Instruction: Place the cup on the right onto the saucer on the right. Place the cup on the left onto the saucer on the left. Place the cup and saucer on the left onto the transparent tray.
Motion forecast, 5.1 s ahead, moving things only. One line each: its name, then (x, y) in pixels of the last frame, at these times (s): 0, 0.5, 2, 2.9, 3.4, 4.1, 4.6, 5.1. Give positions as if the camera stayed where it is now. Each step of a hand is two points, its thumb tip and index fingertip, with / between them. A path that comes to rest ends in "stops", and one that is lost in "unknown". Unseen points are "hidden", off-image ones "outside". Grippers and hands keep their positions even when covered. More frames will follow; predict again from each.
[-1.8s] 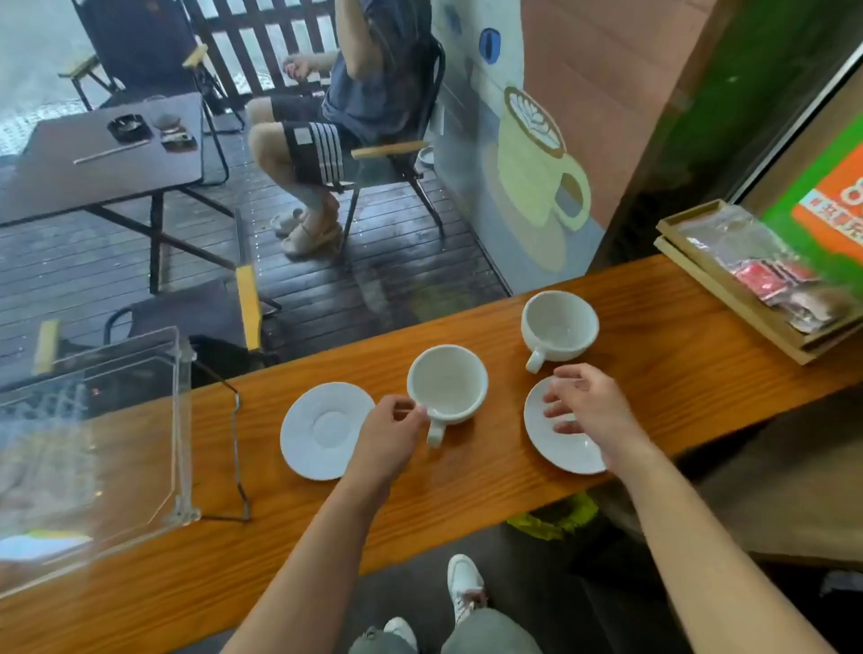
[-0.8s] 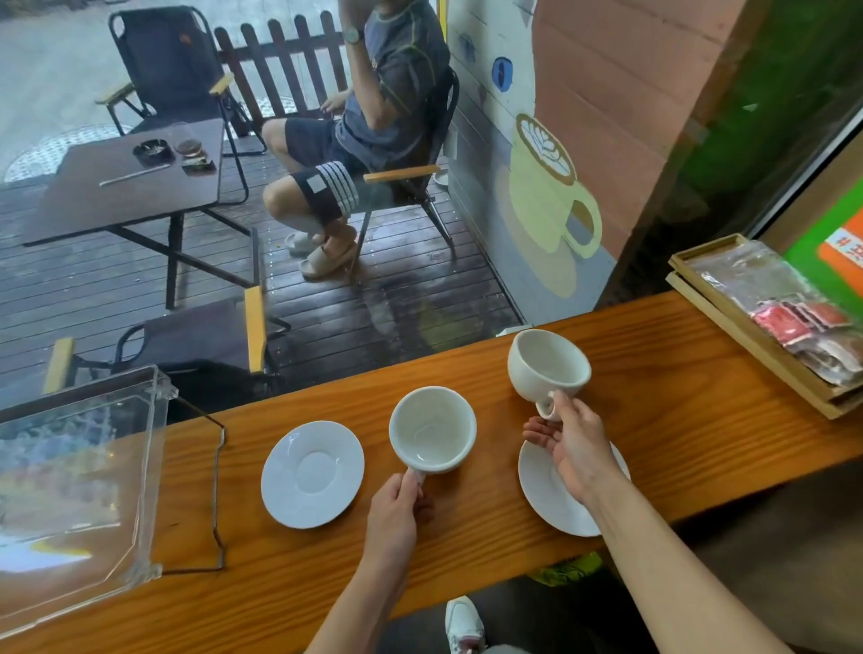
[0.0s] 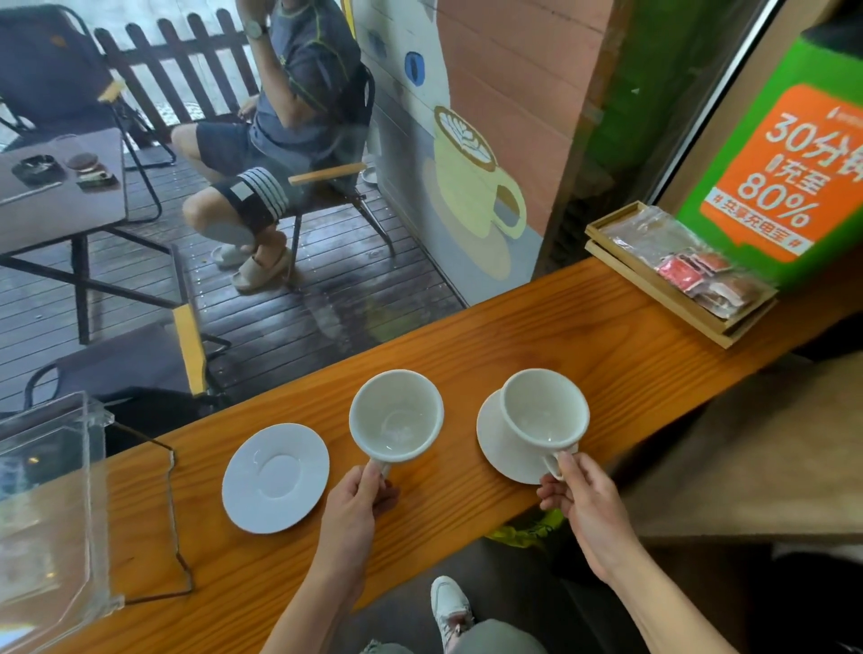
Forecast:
white ceramic cup: (396, 417) (375, 435) (258, 468) (260, 466) (260, 466) (302, 500) (317, 422) (80, 417)
white saucer: (275, 477) (275, 477) (275, 477) (275, 477) (275, 477) (317, 518) (331, 443) (121, 440)
left hand: (372, 455)/(396, 473) (352, 477)/(376, 493) (255, 515)/(277, 516) (213, 485)/(202, 498) (220, 468)/(213, 490) (282, 522)/(282, 525) (285, 450)/(289, 450) (4, 459)/(70, 451)
right hand: (558, 455)/(541, 461) (553, 465)/(538, 471) (547, 472)/(538, 480) (430, 475)/(420, 483) (291, 448)/(335, 438) (331, 482)/(351, 489) (349, 400)/(367, 406) (127, 396)/(186, 398)

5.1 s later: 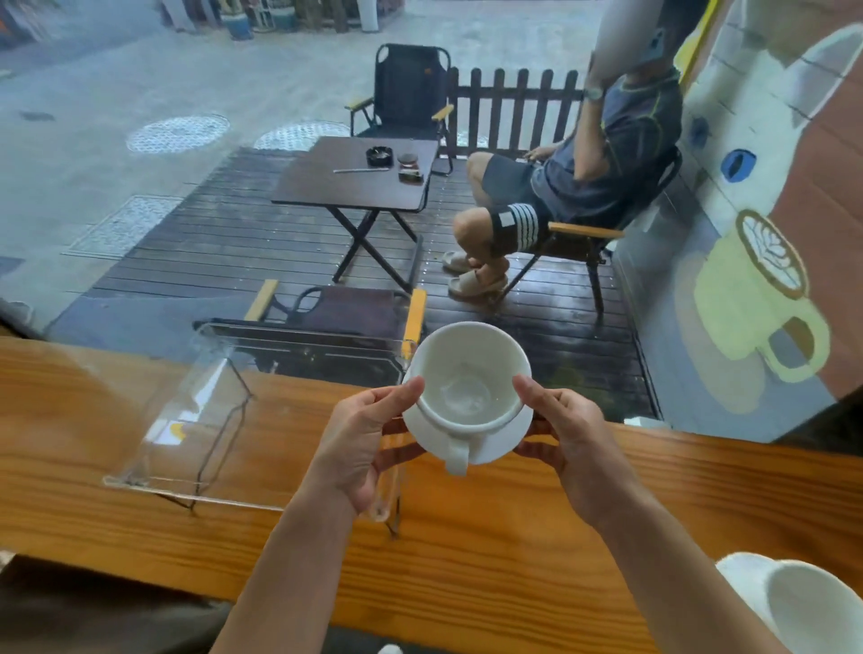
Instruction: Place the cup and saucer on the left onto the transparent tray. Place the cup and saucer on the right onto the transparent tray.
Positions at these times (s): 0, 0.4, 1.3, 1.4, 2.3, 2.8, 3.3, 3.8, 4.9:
white ceramic cup: (814, 610) (814, 610) (814, 610) (814, 610) (814, 610) (814, 610) (814, 610) (814, 610) (681, 600)
white ceramic cup: (469, 379) (297, 357) (198, 366) stops
white saucer: (468, 406) (304, 386) (211, 389) (209, 388) (216, 391) stops
white saucer: (771, 605) (771, 605) (771, 605) (771, 605) (771, 605) (771, 605) (771, 605) (771, 605) (658, 615)
left hand: (425, 384)/(422, 390) (256, 358)/(271, 370) (165, 358)/(168, 378) (160, 357)/(168, 376) (150, 352)/(140, 351) (361, 383)/(347, 332) (648, 460)/(623, 407) (794, 581)/(740, 526) (656, 578)/(625, 560)
right hand: (518, 385)/(507, 395) (332, 357)/(351, 381) (233, 363)/(256, 396) (226, 365)/(253, 399) (241, 361)/(285, 375) (435, 390)/(476, 351) (801, 531)/(845, 512) outside (729, 613)/(700, 607)

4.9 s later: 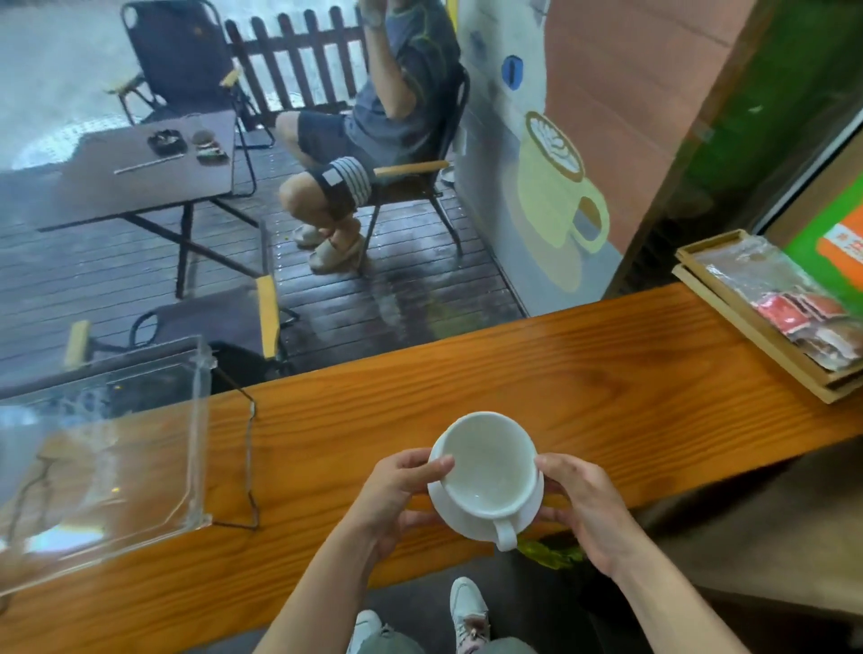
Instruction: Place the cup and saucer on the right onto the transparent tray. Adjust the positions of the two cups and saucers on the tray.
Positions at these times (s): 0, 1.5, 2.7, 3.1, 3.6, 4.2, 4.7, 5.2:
white ceramic cup: (488, 467) (40, 423) (82, 411) stops
white saucer: outside outside outside outside outside outside outside (1, 477)
white saucer: (485, 485) (86, 445) (120, 431) stops
left hand: (462, 459)/(454, 454) outside (26, 400)/(67, 383) outside outside outside outside outside
right hand: (531, 458)/(517, 463) (118, 394)/(78, 404) (118, 403)/(124, 435) (44, 402)/(90, 380) outside (8, 501)/(58, 449) (5, 485)/(60, 424) (13, 497)/(43, 432)

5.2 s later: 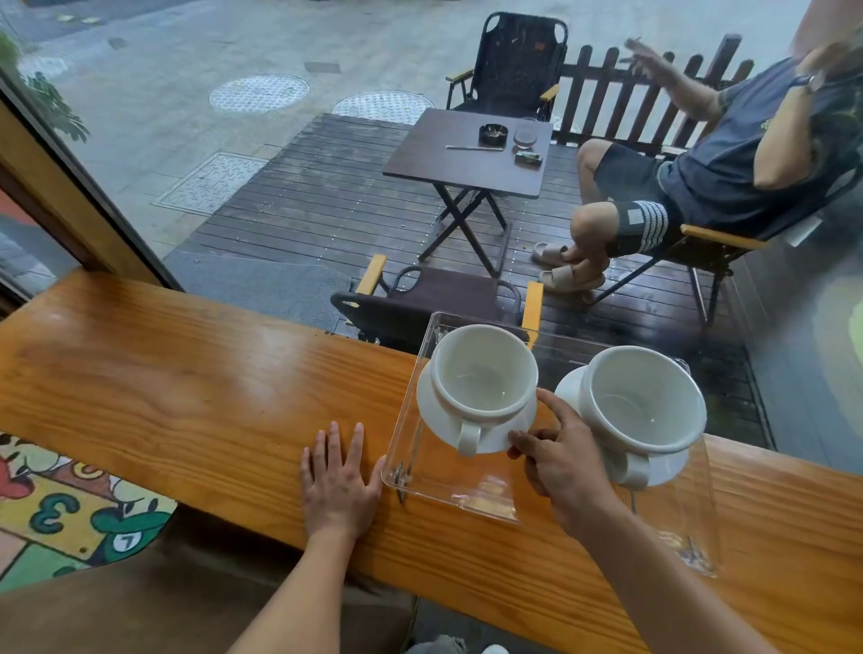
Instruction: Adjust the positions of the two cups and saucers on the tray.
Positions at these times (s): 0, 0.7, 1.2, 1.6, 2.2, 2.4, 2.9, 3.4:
white ceramic cup: (642, 403) (642, 403) (642, 403) (642, 403) (642, 407) (647, 415) (647, 416) (651, 422)
white ceramic cup: (484, 375) (472, 381) (459, 378) stops
white saucer: (476, 401) (467, 408) (458, 404) stops
white saucer: (622, 426) (622, 426) (622, 426) (622, 426) (621, 431) (626, 439) stops
right hand: (508, 430)/(525, 382) (500, 429)/(519, 382) (629, 463)/(622, 454) (651, 487)/(630, 485) (639, 487)/(616, 469) (643, 500)/(619, 482) (643, 494)/(621, 486) (649, 502)/(637, 489)

